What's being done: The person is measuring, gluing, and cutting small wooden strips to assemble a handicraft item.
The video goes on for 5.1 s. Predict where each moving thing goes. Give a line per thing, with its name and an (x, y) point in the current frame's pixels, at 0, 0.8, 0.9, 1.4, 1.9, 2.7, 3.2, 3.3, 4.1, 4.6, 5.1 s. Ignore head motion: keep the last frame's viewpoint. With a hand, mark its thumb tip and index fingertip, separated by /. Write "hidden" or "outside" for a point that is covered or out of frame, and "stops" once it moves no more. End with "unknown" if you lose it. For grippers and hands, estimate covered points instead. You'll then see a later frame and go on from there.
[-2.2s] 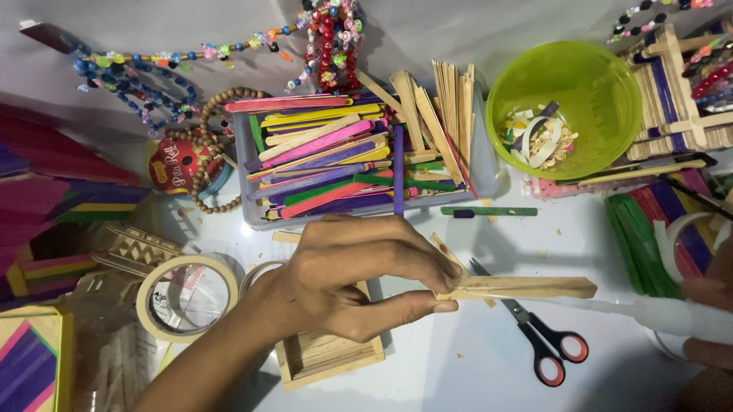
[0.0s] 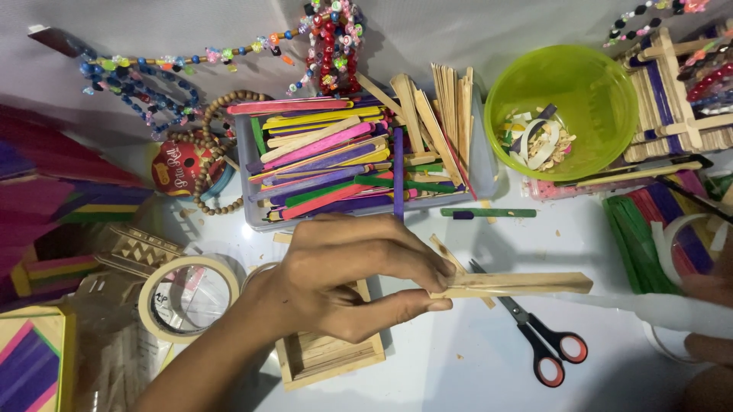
square wooden stick tube: (513, 285) (498, 274) (502, 272) (489, 262) (466, 249) (432, 230) (422, 228) (432, 230) (461, 270) (446, 252) (451, 235)
small white glue bottle: hidden (694, 226) (693, 220) (571, 270) (558, 264) (684, 212) (666, 178) (645, 171) (624, 166) (619, 163) (634, 171)
left hand: (440, 297)/(439, 283) (436, 290)/(427, 272) (442, 289)/(434, 269) (456, 268)/(449, 242) (458, 260)/(451, 231) (420, 222)/(429, 187) (428, 231)/(420, 153) (440, 245)/(434, 168) (455, 272)/(464, 259) (431, 235)/(434, 169) (426, 214)/(427, 157)

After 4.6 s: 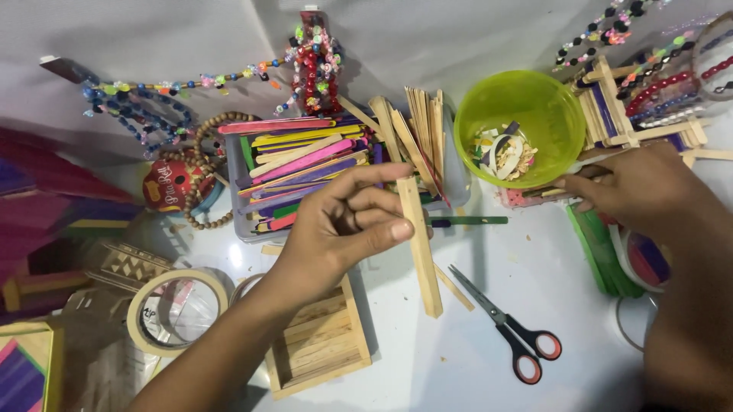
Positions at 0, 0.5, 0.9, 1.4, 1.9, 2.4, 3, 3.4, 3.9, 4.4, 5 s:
square wooden stick tube: (419, 246) (423, 230) (418, 225) (432, 297) (419, 292) (416, 294) (414, 253) (418, 267) (419, 277) (417, 277) (422, 283)
black and red scissors: (502, 320) (502, 320) (502, 320) (502, 320) (506, 319) (564, 328) (482, 280) (469, 298) (465, 300) (465, 295) (471, 306)
left hand: (406, 230)/(407, 172) (400, 211)/(400, 162) (397, 218)/(399, 182) (438, 328)/(445, 264) (440, 315)/(437, 286) (442, 318)/(423, 287) (412, 266)/(421, 246) (416, 274)/(439, 254) (414, 283)/(439, 262) (408, 285)/(433, 271) (421, 286)/(445, 269)
right hand: (564, 181)/(577, 180) (586, 242)/(580, 209) (454, 281)/(465, 250) (464, 316)/(470, 289) (540, 367)/(517, 336) (571, 379)/(556, 325) (471, 323)/(502, 264) (467, 317)/(490, 277) (473, 318)/(480, 279) (486, 319)/(484, 278) (477, 328)/(490, 286)

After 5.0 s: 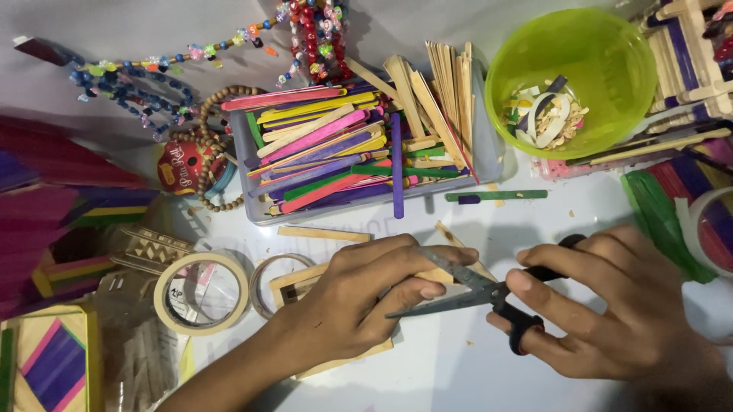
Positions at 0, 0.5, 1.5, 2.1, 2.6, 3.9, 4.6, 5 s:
square wooden stick tube: (435, 276) (440, 274) (436, 286) (440, 295) (440, 297) (446, 314) (449, 322) (446, 287)
black and red scissors: (496, 293) (497, 288) (500, 285) (499, 309) (498, 309) (496, 320) (495, 328) (545, 273)
left hand: (433, 280)/(463, 259) (431, 282)/(457, 272) (441, 296)/(464, 263) (426, 294)/(469, 265) (430, 295)/(466, 268) (426, 309)/(457, 294) (430, 318)/(453, 310) (434, 300)/(467, 256)
right hand: (501, 319)/(517, 276) (509, 318)/(513, 275) (505, 352)/(517, 271) (512, 376)/(510, 290) (503, 362)/(510, 290) (494, 360)/(506, 304) (496, 365)/(505, 310) (519, 334)/(561, 249)

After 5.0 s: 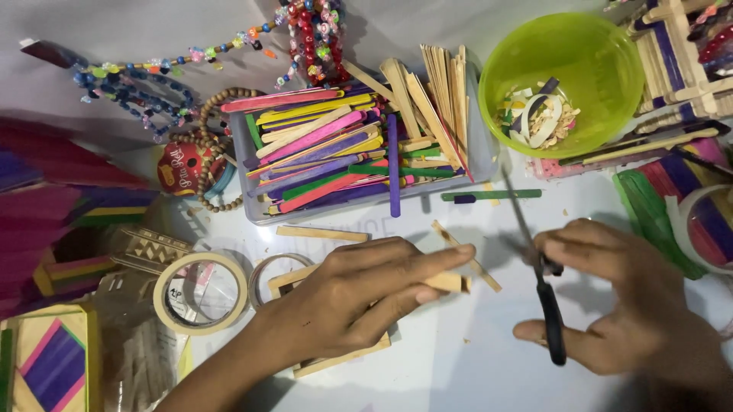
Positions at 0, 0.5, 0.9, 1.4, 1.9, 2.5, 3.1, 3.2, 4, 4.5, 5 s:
square wooden stick tube: (442, 282) (422, 261) (420, 261) (422, 266) (407, 255) (450, 260) (452, 276) (444, 277) (427, 271) (436, 280) (439, 289)
black and red scissors: (539, 269) (535, 242) (532, 240) (526, 244) (527, 237) (557, 237) (553, 254) (539, 276) (517, 303) (506, 297) (499, 304)
left hand: (431, 295)/(462, 251) (424, 281)/(446, 218) (424, 281)/(438, 223) (427, 285)/(438, 228) (414, 265)/(415, 200) (426, 260)/(389, 248) (446, 305)/(446, 278) (443, 303)/(439, 273) (439, 296)/(436, 271) (435, 293)/(455, 268) (427, 287)/(439, 279)
right hand: (515, 330)/(555, 245) (514, 307)/(547, 218) (509, 306)/(544, 216) (507, 310)/(541, 221) (508, 305)/(538, 214) (505, 290)/(521, 247) (509, 315)/(530, 265) (508, 333)/(528, 284) (495, 364)/(521, 313) (486, 360)/(503, 273) (483, 358)/(500, 274)

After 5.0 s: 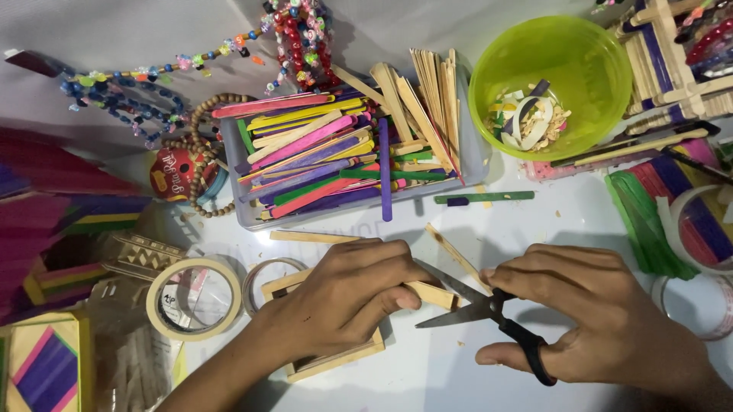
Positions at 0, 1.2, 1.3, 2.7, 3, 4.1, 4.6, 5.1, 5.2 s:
square wooden stick tube: (428, 294) (410, 257) (413, 259) (435, 293) (436, 293) (440, 301) (448, 310) (448, 315) (448, 318)
black and red scissors: (490, 308) (514, 269) (504, 269) (483, 301) (486, 301) (485, 307) (485, 314) stops
left hand: (416, 292)/(429, 284) (392, 259)/(423, 272) (393, 261)/(426, 272) (423, 288)/(452, 273) (421, 287)/(451, 274) (423, 293)/(446, 289) (430, 299)/(448, 298) (425, 299)/(450, 311) (425, 300)/(449, 314)
right hand: (475, 361)/(491, 278) (485, 336)/(514, 251) (480, 341)/(503, 256) (463, 354)/(484, 272) (463, 348)/(486, 275) (461, 352)/(489, 278) (461, 362)/(484, 280) stops

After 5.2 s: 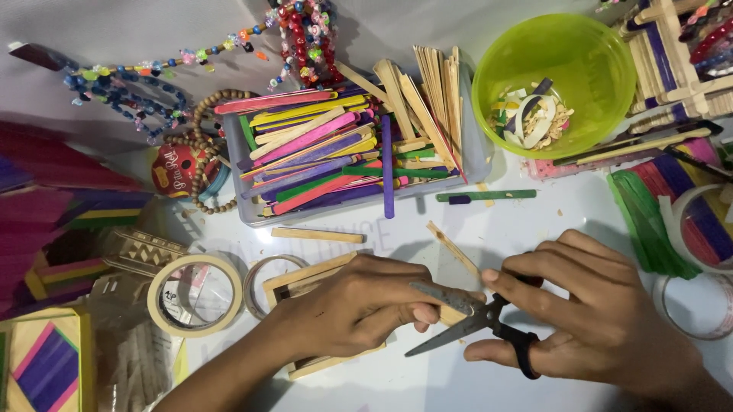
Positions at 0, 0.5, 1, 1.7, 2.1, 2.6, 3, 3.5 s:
square wooden stick tube: (450, 316) (442, 322) (439, 283) (435, 262) (446, 279) (448, 283) (447, 290) (448, 291)
black and red scissors: (488, 316) (492, 310) (502, 285) (515, 260) (492, 286) (488, 299) (487, 303) (487, 305)
left hand: (428, 298)/(451, 312) (419, 302)/(464, 293) (420, 278)/(449, 263) (415, 261)/(448, 243) (424, 279)/(458, 257) (421, 284)/(453, 269) (423, 287)/(452, 276) (422, 286)/(452, 279)
right hand: (467, 363)/(485, 277) (468, 344)/(501, 282) (488, 380)/(504, 267) (492, 351)/(504, 208) (474, 383)/(471, 249) (467, 392)/(467, 258) (463, 388)/(466, 262) (460, 373)/(471, 261)

